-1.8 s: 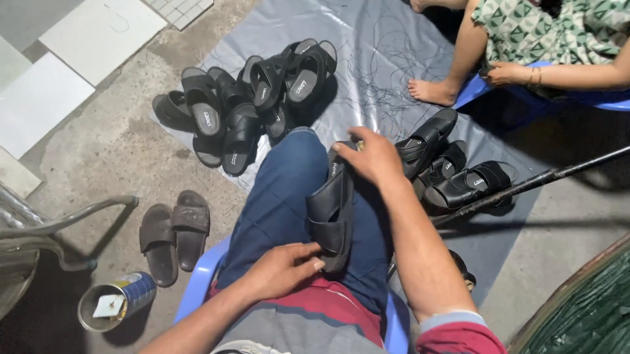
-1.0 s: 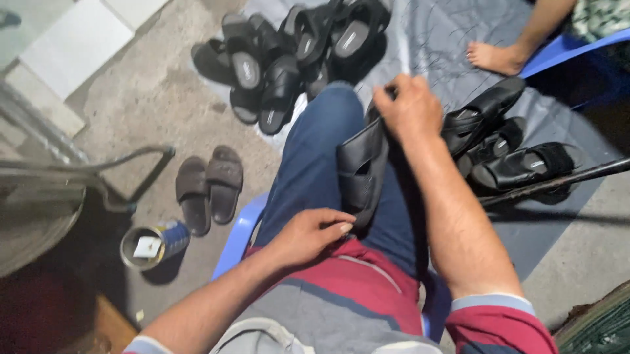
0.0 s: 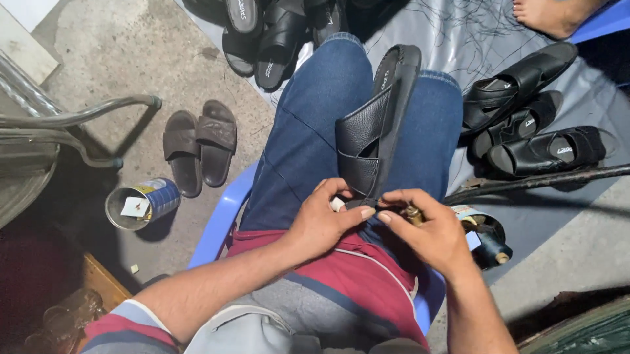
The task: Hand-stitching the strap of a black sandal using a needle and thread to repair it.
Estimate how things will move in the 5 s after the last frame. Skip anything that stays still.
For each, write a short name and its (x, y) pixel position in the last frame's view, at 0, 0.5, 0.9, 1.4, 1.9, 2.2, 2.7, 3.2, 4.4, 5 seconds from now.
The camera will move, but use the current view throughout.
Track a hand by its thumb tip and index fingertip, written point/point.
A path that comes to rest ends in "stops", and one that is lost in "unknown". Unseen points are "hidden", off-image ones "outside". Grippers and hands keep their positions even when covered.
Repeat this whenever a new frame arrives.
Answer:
black leather sandal: (374, 133) (373, 130) (370, 128) (371, 133) (370, 115) (375, 116) (377, 115) (372, 122) (367, 129) (366, 126)
wooden-handled stitching awl: (411, 212) (403, 218) (410, 215) (431, 226) (473, 257) (452, 273) (427, 292) hidden (403, 224) (407, 217)
black stitching thread: (295, 167) (293, 185) (293, 180) (322, 187) (347, 193) (344, 193) (341, 191) hidden (287, 177) (287, 167)
left hand: (368, 213)/(353, 193) (367, 210)/(358, 194) (365, 210)/(362, 198) (365, 217)/(361, 200) (360, 210)/(355, 202) (360, 208)/(356, 201) (361, 206)/(358, 201) (375, 211)/(360, 192) (362, 216)/(353, 194) (358, 203)/(356, 186)
right hand: (383, 218)/(386, 195) (377, 213)/(374, 206) (386, 212)/(383, 205) (405, 217)/(407, 201) (472, 246)/(464, 239) (458, 268)/(455, 264) (443, 277)/(445, 274) (509, 266)/(509, 261) (382, 224)/(377, 215) (383, 221)/(378, 207)

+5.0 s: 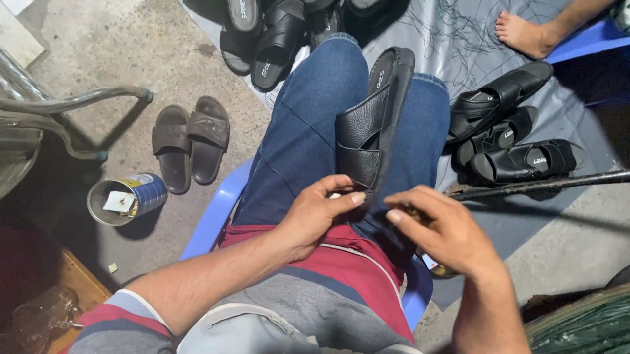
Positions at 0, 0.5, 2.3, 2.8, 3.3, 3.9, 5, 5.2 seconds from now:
black leather sandal: (372, 126) (381, 129) (372, 133) (372, 133) (375, 130) (369, 136) (379, 122) (388, 124)
wooden-handled stitching awl: (413, 212) (402, 201) (518, 179) (416, 196) (392, 207) (605, 264) (453, 231) (422, 214)
black stitching thread: (295, 162) (309, 130) (224, 118) (304, 126) (306, 133) (312, 134) hidden hidden
left hand: (365, 199)/(361, 184) (359, 192)/(376, 165) outside (235, 145)/(245, 139) (358, 215)/(357, 210) (331, 227)/(322, 199) (368, 172)/(361, 162) (384, 170)/(367, 173)
right hand: (391, 216)/(385, 203) (408, 212)/(395, 195) (502, 160)/(491, 154) (398, 197)/(394, 181) (368, 205)/(365, 196) (580, 246)/(582, 221) (454, 241)/(445, 222) (435, 238)/(419, 211)

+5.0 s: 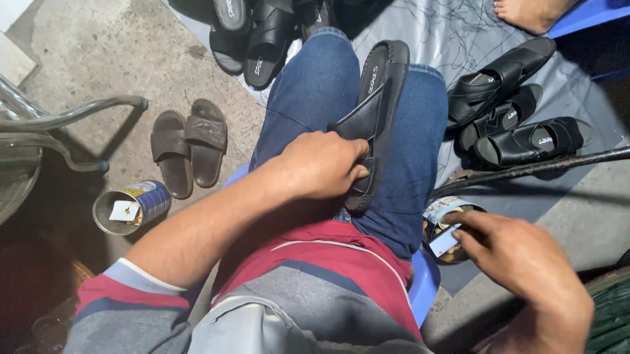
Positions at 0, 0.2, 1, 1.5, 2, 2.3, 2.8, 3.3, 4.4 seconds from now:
wooden-handled stitching awl: (455, 224) (421, 211) (415, 207) (398, 203) (395, 200) (391, 198) (390, 201) (392, 198) (391, 195)
black stitching thread: hidden hidden (292, 125) (292, 123) (294, 125) (306, 133) stops
left hand: (363, 171)/(357, 161) (380, 169)/(362, 173) (371, 162)/(374, 166) (376, 163)/(376, 169) (380, 164)/(379, 171) (371, 176)/(379, 155) (347, 187)/(348, 191) (362, 180)/(357, 187) (378, 183)/(374, 191)
right hand: (455, 235)/(446, 215) (436, 234)/(418, 208) (397, 211)/(392, 190) (401, 209)/(391, 192) (403, 209)/(390, 194) (402, 212)/(385, 195) (401, 212)/(388, 196) (405, 211)/(389, 195) (411, 211)/(391, 193)

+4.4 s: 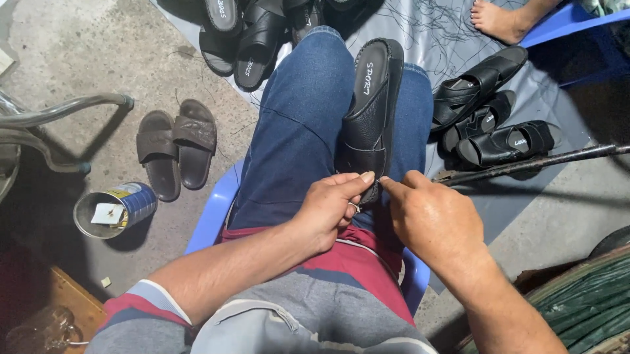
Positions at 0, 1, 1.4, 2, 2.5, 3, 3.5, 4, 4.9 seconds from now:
wooden-handled stitching awl: (384, 185) (381, 187) (381, 182) (379, 183) (378, 182) (377, 183) (370, 185) (371, 186) (404, 186)
left hand: (372, 174)/(367, 182) (353, 190)/(354, 185) (343, 192)/(345, 181) (353, 199)/(355, 199) (353, 192)/(341, 177) (351, 197)/(348, 174) (353, 197)/(340, 184) (354, 195)/(344, 185) (361, 190)/(365, 183)
right hand: (404, 199)/(383, 184) (386, 192)/(389, 187) (388, 194)/(382, 180) (384, 188)/(378, 179) (379, 186)/(378, 178) (390, 191)/(380, 184) (379, 189)/(381, 187) (379, 192)/(375, 189) (377, 195)/(369, 185)

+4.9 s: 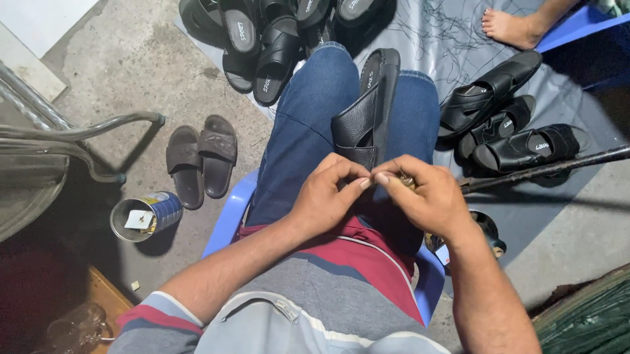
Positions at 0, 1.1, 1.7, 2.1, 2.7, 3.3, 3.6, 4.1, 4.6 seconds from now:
wooden-handled stitching awl: (405, 180) (442, 178) (392, 176) (402, 190) (422, 184) (383, 182) stops
black stitching thread: (307, 133) (396, 183) (368, 180) (367, 184) (302, 129) stops
left hand: (364, 185)/(368, 179) (346, 198)/(355, 187) (333, 216)/(344, 221) (361, 185)/(364, 183) (280, 158)/(264, 144) (360, 188)/(359, 184) (360, 184)/(361, 184) (361, 184)/(362, 183) (369, 190)/(370, 185)
right hand: (378, 189)/(371, 180) (455, 182)/(453, 156) (376, 177)/(371, 169) (379, 184)/(376, 179) (419, 196)/(408, 174) (398, 192)/(381, 180) (398, 191)/(381, 178) (401, 191)/(381, 177) (398, 197)/(384, 183)

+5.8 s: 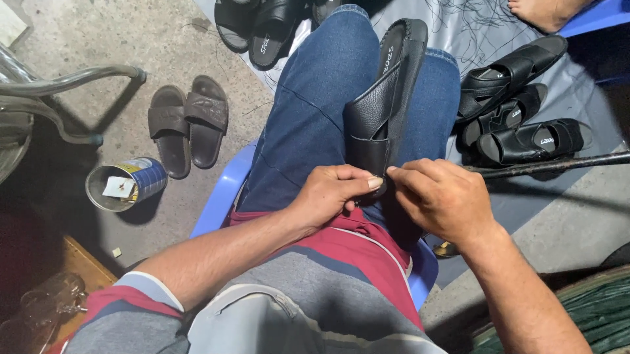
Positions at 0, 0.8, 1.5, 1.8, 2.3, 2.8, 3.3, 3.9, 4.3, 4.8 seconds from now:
black leather sandal: (382, 110) (450, 82) (502, 29) outside (399, 140) (379, 129) (379, 120) (383, 125) (388, 122) (388, 124)
wooden-handled stitching awl: (391, 177) (497, 132) (527, 131) (616, 251) (414, 196) (397, 186) (403, 188) (414, 189) (423, 190) (420, 198)
black stitching thread: (310, 103) (330, 94) (377, 90) (393, 113) (411, 140) (423, 158) (426, 162) (429, 169) (431, 173) (425, 170)
left hand: (376, 185)/(377, 178) (429, 162)/(485, 154) (475, 199)/(544, 208) (602, 319)/outside (358, 211)/(379, 208) (337, 223)/(342, 216) (359, 187)/(349, 168) (361, 193)/(387, 170) (394, 201)/(405, 174) (383, 208)/(387, 202)
right hand: (397, 190)/(395, 177) (498, 143)/(499, 128) (524, 140)/(533, 122) outside (421, 201)/(415, 191) (406, 193)/(395, 181) (411, 188)/(402, 180) (436, 213)/(413, 189) (450, 213)/(420, 181) (405, 199)/(405, 199)

